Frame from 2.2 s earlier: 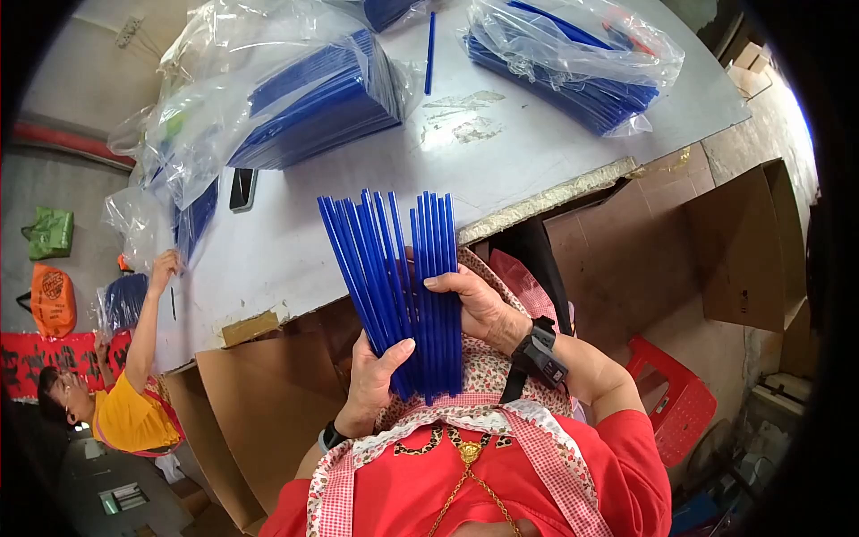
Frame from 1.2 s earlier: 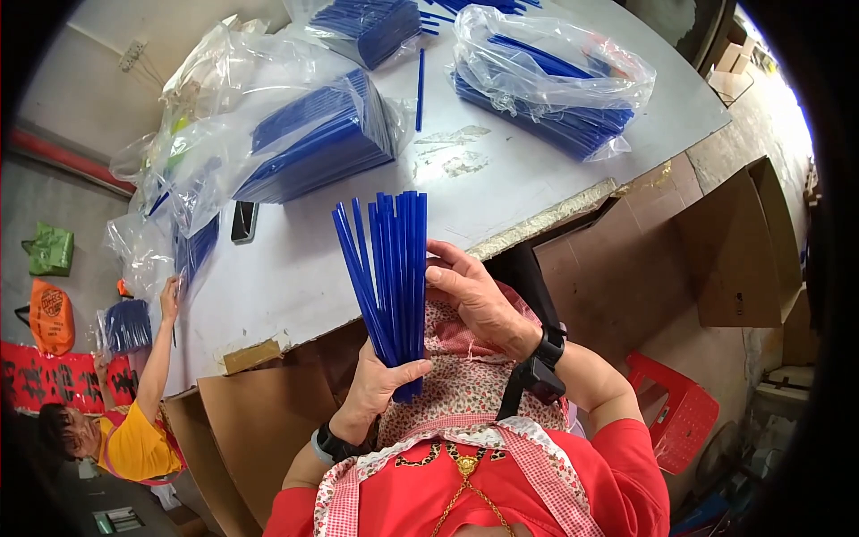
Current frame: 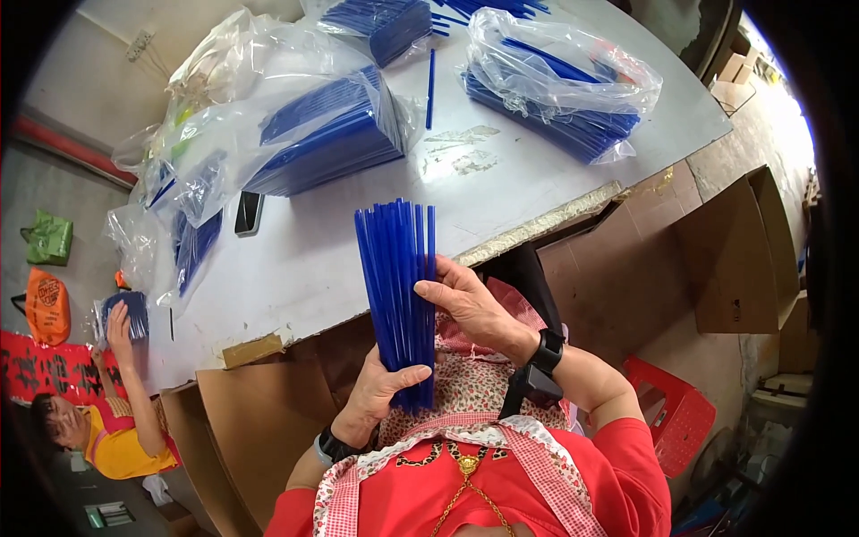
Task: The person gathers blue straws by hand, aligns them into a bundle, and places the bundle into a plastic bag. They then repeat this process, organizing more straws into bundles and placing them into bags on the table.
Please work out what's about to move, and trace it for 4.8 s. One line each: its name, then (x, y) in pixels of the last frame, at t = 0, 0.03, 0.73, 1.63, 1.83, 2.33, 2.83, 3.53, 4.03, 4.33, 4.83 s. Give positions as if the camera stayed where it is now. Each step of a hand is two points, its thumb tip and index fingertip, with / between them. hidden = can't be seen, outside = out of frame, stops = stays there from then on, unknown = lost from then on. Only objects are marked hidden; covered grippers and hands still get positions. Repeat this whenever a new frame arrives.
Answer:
bundle of blue straws: (400, 298) (400, 301) (384, 415) (345, 398) (325, 416) (263, 454) (231, 438) (234, 438) (278, 439) (300, 436) (330, 404)
left hand: (425, 366)/(420, 338) (428, 368)/(424, 340) (367, 450)/(399, 429) (387, 459)/(407, 425) (367, 476)/(389, 447) (322, 488)/(330, 467) (265, 478)/(271, 471) (271, 490)/(278, 480) (304, 503)/(314, 506) (313, 501)/(325, 505) (359, 455)/(374, 441)
right hand: (420, 283)/(405, 260) (417, 285)/(403, 262) (399, 405)/(354, 397) (287, 364)/(285, 321) (262, 372)/(277, 356) (193, 421)/(200, 417) (187, 397)/(194, 395) (192, 385)/(197, 381) (249, 351)/(251, 348) (282, 340)/(280, 336) (284, 328)/(287, 329)

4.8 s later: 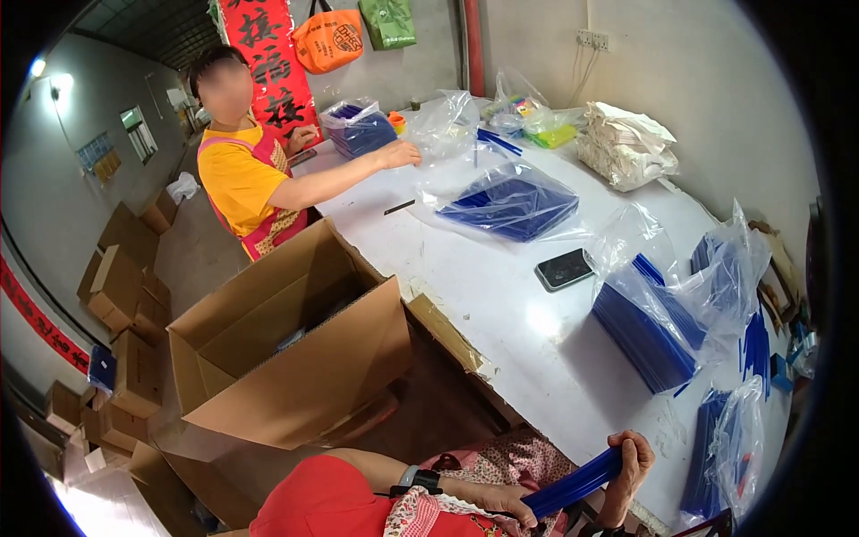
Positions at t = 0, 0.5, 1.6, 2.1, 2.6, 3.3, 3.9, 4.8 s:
bundle of blue straws: (574, 485) (563, 490) (605, 455) (612, 466) (622, 458) (619, 461) stops
left hand: (535, 520)/(535, 518) (519, 526)/(524, 525) (578, 497)/(574, 491) (595, 490)/(591, 488) (605, 485)/(603, 481) (597, 481)/(598, 474) (592, 490)/(594, 479) (592, 495)/(592, 481)
right hand: (627, 438)/(620, 437) (623, 441)/(618, 435) (610, 460)/(610, 443) (626, 471)/(625, 455) (634, 469)/(632, 452) (638, 477)/(631, 451) (638, 483)/(630, 454) (629, 474)/(626, 454)

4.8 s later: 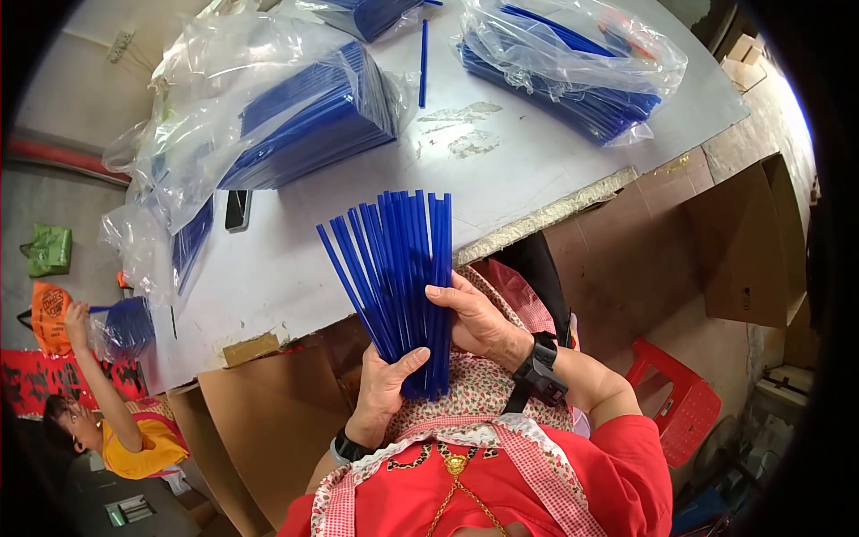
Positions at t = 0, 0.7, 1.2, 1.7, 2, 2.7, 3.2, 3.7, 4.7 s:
bundle of blue straws: (403, 293) (401, 297) (442, 301) hidden outside outside outside outside hidden
bundle of blue straws: hidden hidden hidden hidden hidden hidden hidden (217, 84) (428, 337)
left hand: (428, 351)/(419, 326) (420, 355)/(416, 332) (478, 389)/(464, 347) (526, 323)/(523, 270) (208, 289)/(209, 251) (224, 100)/(230, 45) (242, 125)/(275, 71) (205, 92)/(212, 66) (440, 377)/(437, 340)
right hand: (427, 291)/(406, 263) (453, 294)/(420, 255) (459, 322)/(431, 269) unknown

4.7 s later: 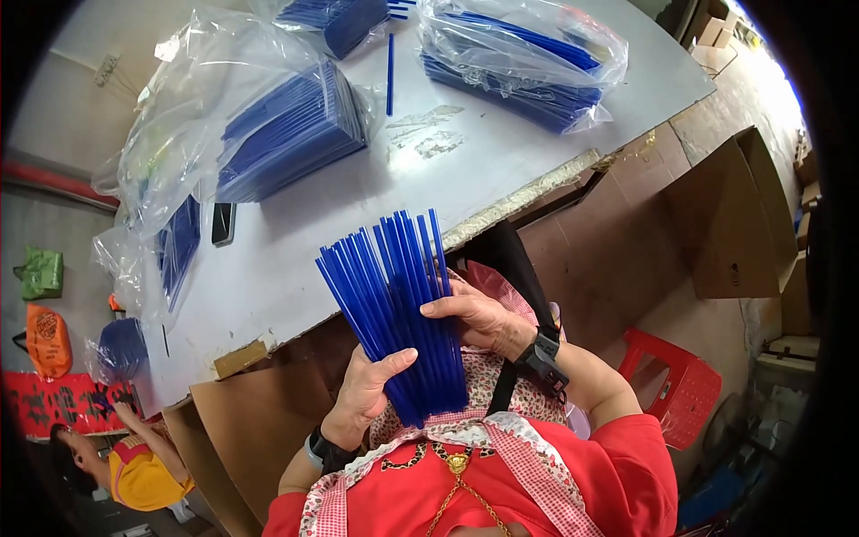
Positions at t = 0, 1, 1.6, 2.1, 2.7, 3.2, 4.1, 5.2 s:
bundle of blue straws: (400, 315) (396, 280) (393, 278) (388, 286) (390, 292) (363, 276) (367, 237) (385, 277)
left hand: (414, 354)/(410, 319) (400, 329)/(396, 301) (389, 322)/(390, 294) (411, 330)/(408, 294) (385, 345)/(388, 296) (402, 323)/(401, 276) (416, 320)/(408, 280) (411, 345)/(412, 324)
right hand: (423, 312)/(399, 284) (438, 285)/(402, 254) (436, 281)/(405, 253) (405, 277)/(386, 267) (417, 278)/(394, 262) (370, 295)/(370, 226) (362, 312)/(353, 284) (412, 228)/(377, 225)

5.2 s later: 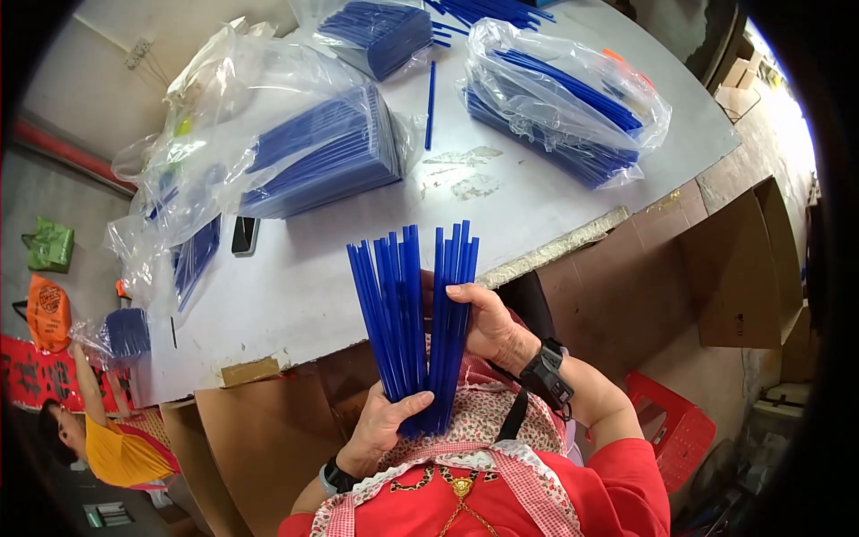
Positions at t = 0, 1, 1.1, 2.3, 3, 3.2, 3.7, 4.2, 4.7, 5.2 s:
bundle of blue straws: (413, 329) (357, 404) (350, 415) (314, 343) (376, 320) (384, 317) (396, 321) (431, 338) (406, 317) (410, 325)
left hand: (432, 393)/(432, 371) (360, 465)/(374, 423) (357, 475)/(371, 434) (340, 420)/(345, 393) (401, 384)/(402, 364) (409, 382)/(407, 360) (410, 380)/(415, 363) (455, 416)/(453, 394) (431, 394)/(427, 361) (419, 400)/(427, 361)
right hand: (448, 290)/(409, 276) (361, 354)/(327, 324) (351, 373)/(319, 339) (295, 374)/(296, 346) (398, 329)/(375, 295) (410, 328)/(387, 290) (425, 325)/(401, 297) (436, 347)/(396, 316) (418, 308)/(396, 293) (438, 309)/(402, 295)

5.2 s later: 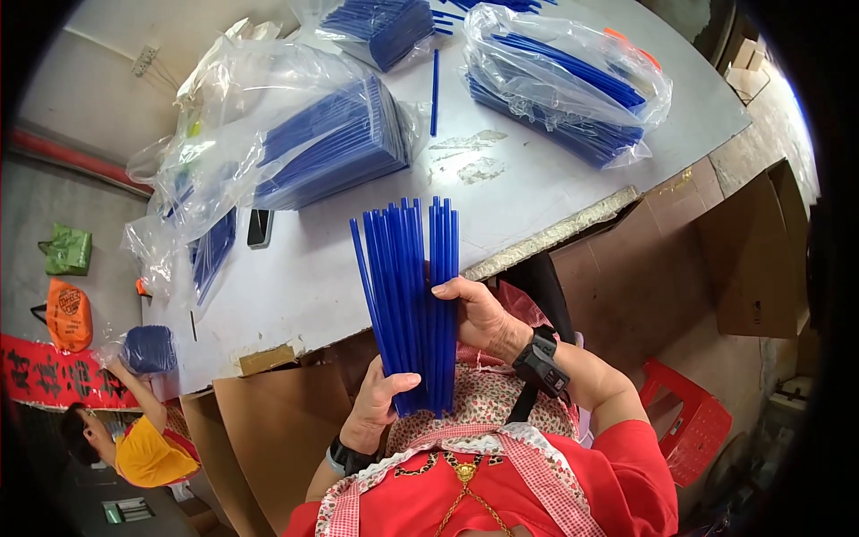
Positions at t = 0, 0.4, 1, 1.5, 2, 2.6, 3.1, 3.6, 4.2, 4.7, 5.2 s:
bundle of blue straws: (412, 306) (436, 309) hidden (565, 37) (587, 50) hidden hidden hidden hidden hidden hidden
bundle of blue straws: hidden hidden hidden hidden hidden hidden hidden hidden (283, 104) (86, 108) (449, 333)
open clear plastic bag of blue straws: (565, 87) (565, 87) (565, 87) (565, 87) (563, 89) (591, 77) (585, 88) stops
left hand: (419, 377)/(429, 341) (452, 383)/(456, 343) (565, 237)/(559, 181) outside (498, 7)/(501, 11) outside (109, 135)/(121, 133) (249, 183)/(259, 144) (269, 127)/(275, 95) (136, 145)/(114, 121) (465, 379)/(469, 343)

